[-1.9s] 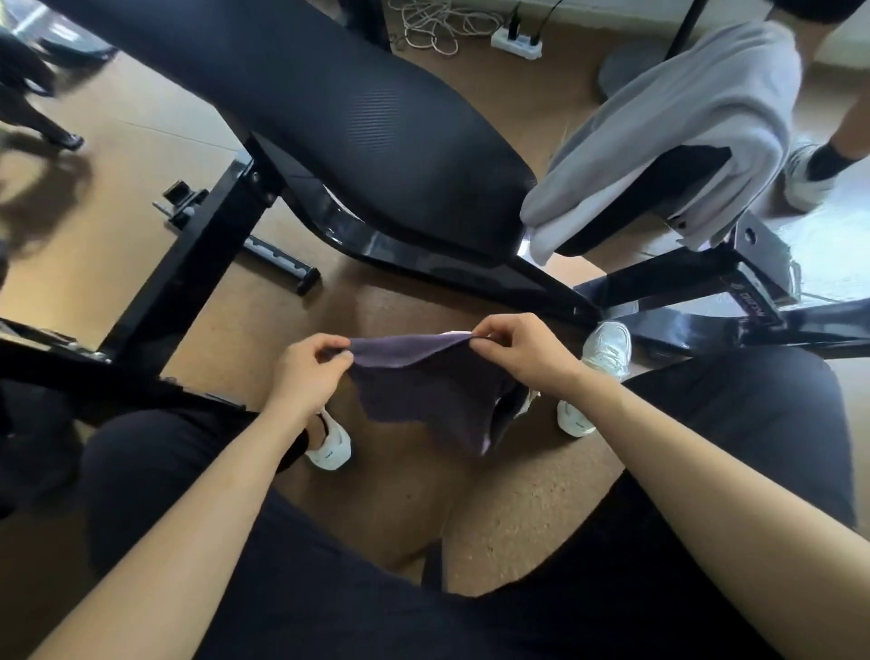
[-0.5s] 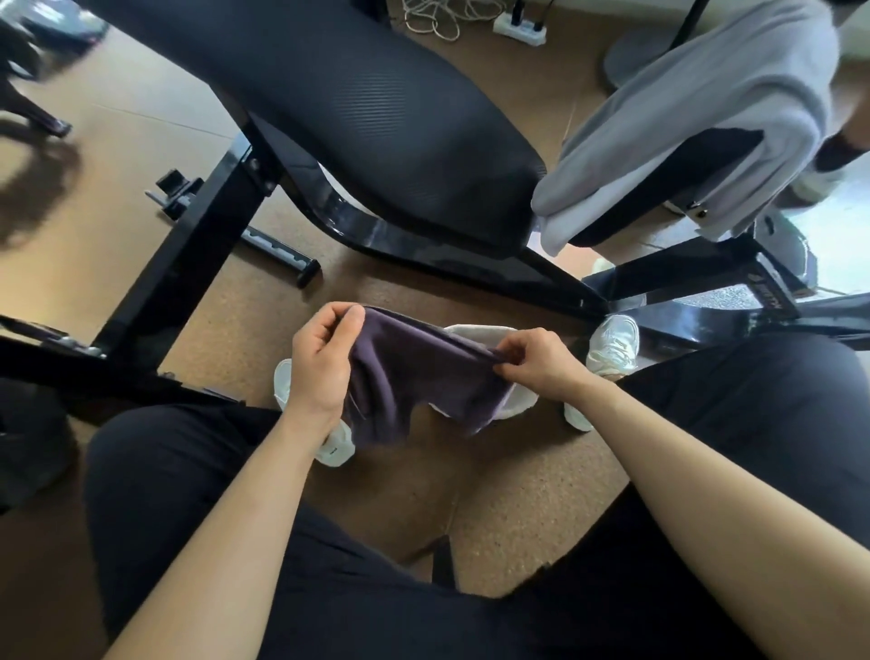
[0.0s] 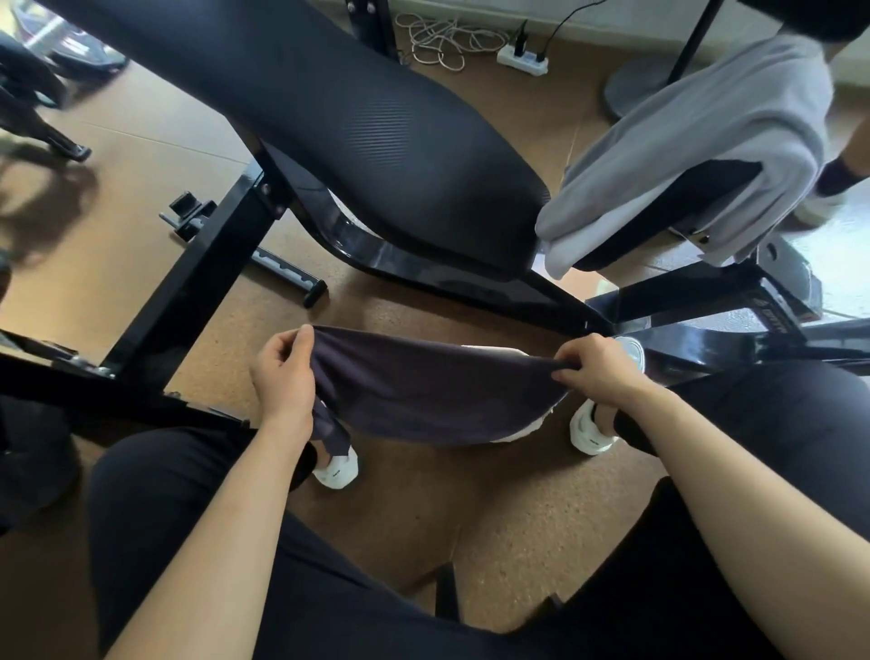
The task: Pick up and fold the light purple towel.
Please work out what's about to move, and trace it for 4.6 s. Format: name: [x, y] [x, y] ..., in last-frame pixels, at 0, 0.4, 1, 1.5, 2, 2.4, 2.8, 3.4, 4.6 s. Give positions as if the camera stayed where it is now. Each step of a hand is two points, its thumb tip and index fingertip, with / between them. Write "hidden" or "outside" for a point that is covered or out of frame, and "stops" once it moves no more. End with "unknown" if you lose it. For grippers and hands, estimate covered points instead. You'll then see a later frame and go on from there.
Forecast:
light purple towel: [432, 389] [442, 387] [463, 417] [492, 360] [448, 394] [439, 406] [475, 418] [466, 413] [425, 389]
left hand: [301, 327]/[311, 333] [385, 347]/[389, 350] [424, 388]/[435, 378] [397, 379]/[400, 365] [404, 349]/[409, 346] [431, 369]/[438, 357] [440, 377]/[447, 359] [444, 375]/[454, 358] [337, 342]/[345, 335]
right hand: [556, 374]/[554, 373] [517, 364]/[506, 352] [483, 378]/[484, 380] [565, 317]/[565, 318] [541, 359]/[519, 339] [483, 381]/[475, 372] [476, 379]/[474, 376] [470, 369]/[471, 364] [542, 375]/[536, 373]

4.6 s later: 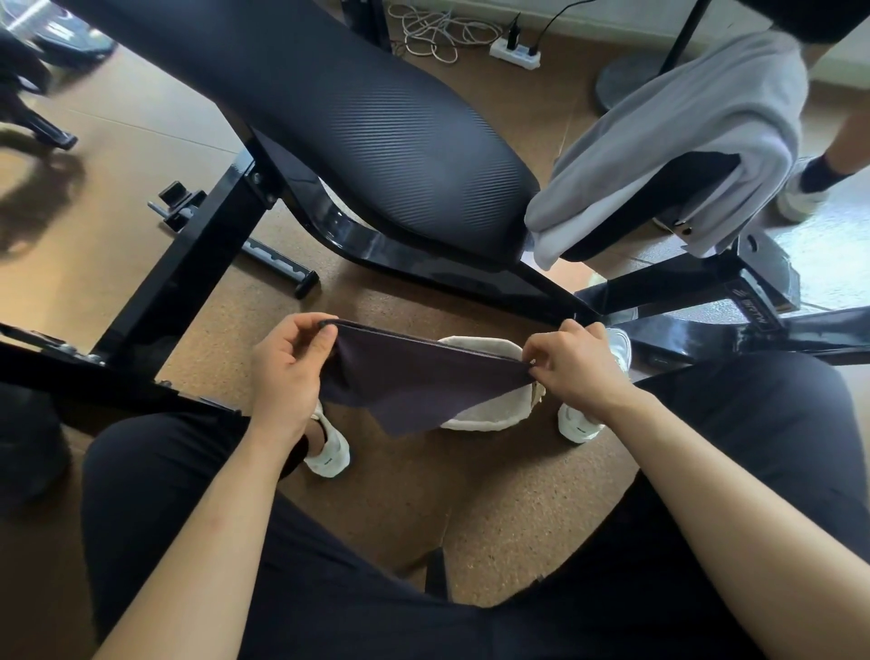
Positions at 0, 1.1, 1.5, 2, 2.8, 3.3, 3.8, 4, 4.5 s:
light purple towel: [415, 374] [459, 375] [447, 347] [439, 362] [442, 384] [452, 388] [465, 377] [454, 382] [435, 380]
left hand: [328, 328]/[335, 320] [338, 338]/[343, 330] [334, 334]/[337, 328] [337, 331]/[340, 327] [437, 364]/[439, 349] [419, 372]/[444, 346] [421, 377]/[425, 358] [412, 350]/[412, 337] [426, 354]/[432, 340]
right hand: [529, 362]/[523, 360] [561, 322]/[553, 315] [560, 319]/[555, 313] [542, 310]/[549, 317] [457, 357]/[448, 348] [466, 355]/[466, 345] [495, 347]/[491, 339] [509, 335]/[504, 327] [455, 381]/[454, 346]

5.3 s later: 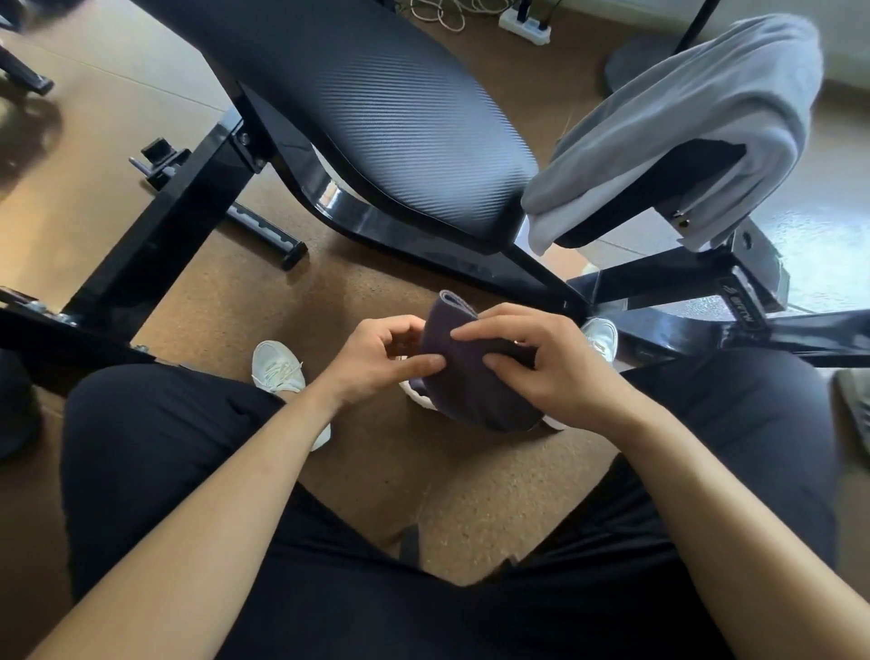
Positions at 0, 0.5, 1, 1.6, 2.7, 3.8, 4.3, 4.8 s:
light purple towel: [469, 374] [500, 335] [481, 331] [436, 346] [459, 356] [436, 360] [446, 357] [464, 335]
left hand: [439, 360]/[443, 338] [423, 399]/[424, 393] [389, 323]/[388, 321] [417, 324]/[417, 316] [421, 357]/[421, 332] [428, 343]/[419, 310] [428, 340]/[438, 321] [459, 369]/[442, 322]
right hand: [491, 355]/[457, 331] [564, 292]/[551, 251] [581, 307]/[573, 270] [468, 357]/[441, 323] [492, 331]/[484, 294] [470, 350]/[454, 311] [472, 333]/[467, 309] [507, 315]/[496, 288]

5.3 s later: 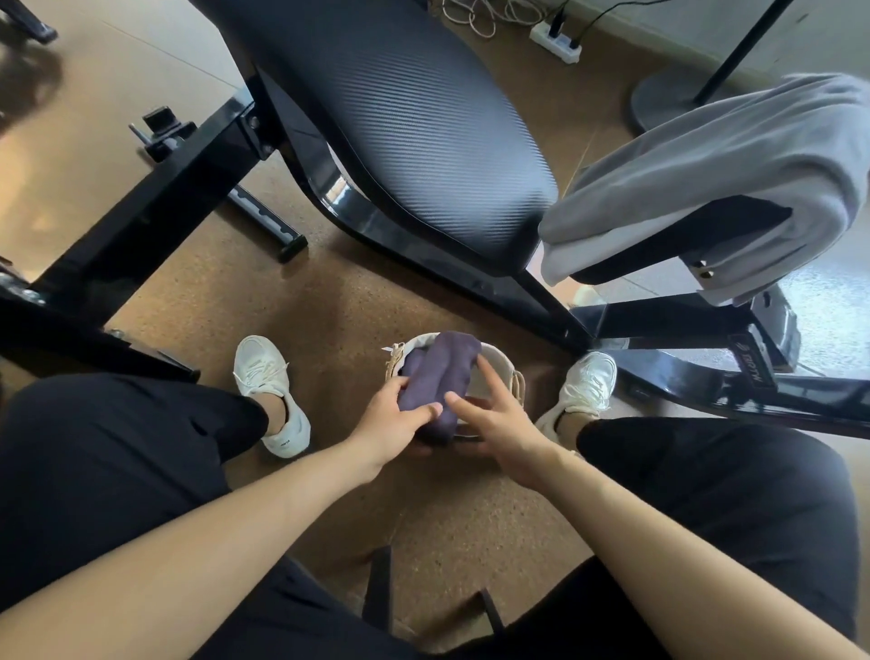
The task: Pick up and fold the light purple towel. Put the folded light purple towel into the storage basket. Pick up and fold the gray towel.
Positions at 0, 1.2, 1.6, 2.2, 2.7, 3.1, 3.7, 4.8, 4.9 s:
light purple towel: [443, 378] [446, 389] stops
gray towel: [720, 152] [720, 152] [720, 152] [720, 152] [720, 152] [720, 152] [784, 155] [480, 241] [458, 276]
left hand: [437, 401]/[420, 378] [393, 367]/[392, 355] [394, 368]/[389, 358] [404, 382]/[392, 354] [434, 344]/[441, 330] [577, 278]/[583, 266] [728, 188]/[717, 172] [467, 165]/[471, 185] [429, 201]/[431, 222]
right hand: [438, 392]/[474, 355] [450, 388]/[460, 361] [447, 409]/[450, 368] [449, 395]/[448, 362] [507, 321]/[505, 299] [766, 217]/[801, 215] [855, 206]/[859, 213] [588, 202]/[596, 200] [558, 256]/[568, 245]

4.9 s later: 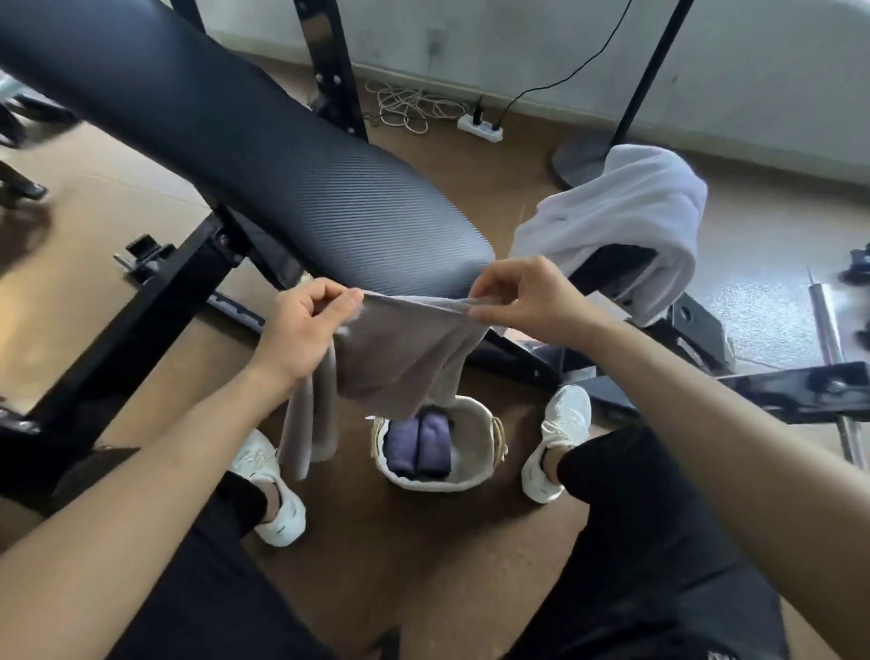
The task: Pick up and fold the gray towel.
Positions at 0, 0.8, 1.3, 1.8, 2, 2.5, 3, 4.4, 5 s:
gray towel: [394, 347] [390, 421] [414, 487] [406, 456] [423, 422] [459, 410] [400, 435] [404, 492] [371, 442]
left hand: [358, 292]/[360, 309] [288, 413]/[291, 436] [378, 461]/[382, 473] [353, 458]/[363, 453] [327, 443]/[339, 431] [330, 439]/[331, 433] [349, 429]/[361, 424] [382, 467]/[393, 461] [271, 397]/[280, 398]
right hand: [471, 317]/[478, 306] [491, 427]/[495, 425] [388, 470]/[381, 457] [420, 440]/[424, 439] [464, 395]/[469, 398] [538, 366]/[538, 370] [462, 440]/[446, 414] [383, 478]/[401, 463] [447, 490]/[444, 492]

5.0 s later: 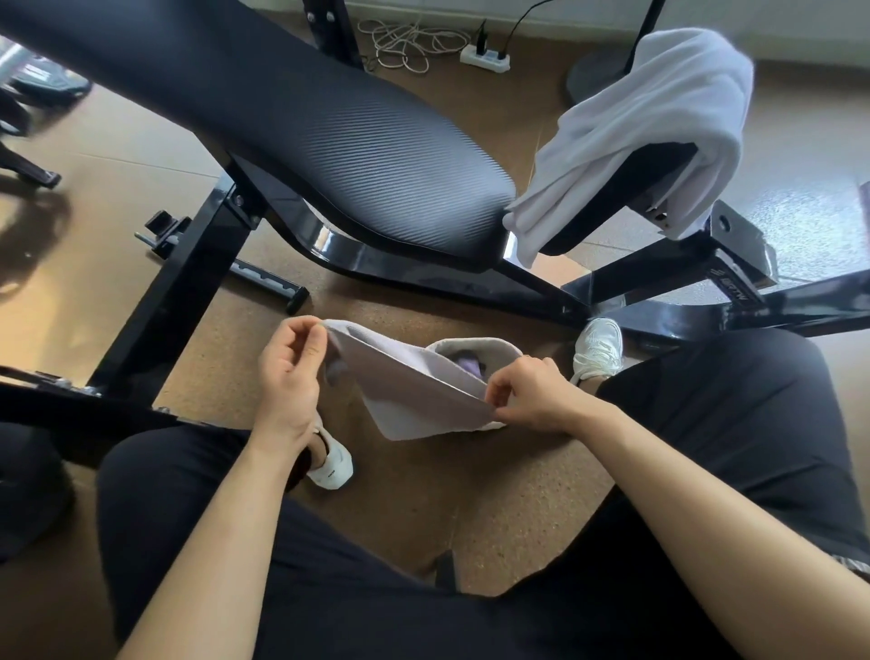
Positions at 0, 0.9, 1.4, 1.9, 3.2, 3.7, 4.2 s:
gray towel: [408, 385] [429, 363] [440, 358] [444, 369] [453, 382] [461, 386] [435, 373]
left hand: [317, 329]/[326, 327] [329, 350]/[326, 331] [336, 353]/[334, 348] [344, 349]/[345, 352] [416, 368]/[434, 342] [424, 398]/[421, 376] [411, 351]/[411, 347]
right hand: [492, 409]/[490, 410] [538, 330]/[538, 328] [532, 325]/[534, 323] [535, 312]/[536, 315] [450, 353]/[448, 341] [477, 342]/[468, 335] [493, 359]/[482, 345]

